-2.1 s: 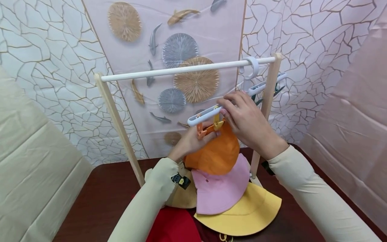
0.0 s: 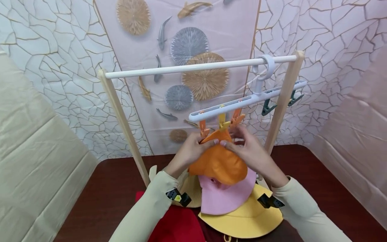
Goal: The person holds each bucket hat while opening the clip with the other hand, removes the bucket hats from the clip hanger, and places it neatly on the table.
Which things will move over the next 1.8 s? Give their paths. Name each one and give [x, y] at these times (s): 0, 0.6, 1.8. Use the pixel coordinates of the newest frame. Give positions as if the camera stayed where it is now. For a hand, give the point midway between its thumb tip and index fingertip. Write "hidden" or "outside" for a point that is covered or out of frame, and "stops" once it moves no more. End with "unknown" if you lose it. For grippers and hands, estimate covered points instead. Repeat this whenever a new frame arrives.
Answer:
orange bucket hat: [220, 160] [224, 163] [208, 161]
left hand: [221, 144] [208, 169] [175, 144]
right hand: [227, 134] [238, 140] [248, 146]

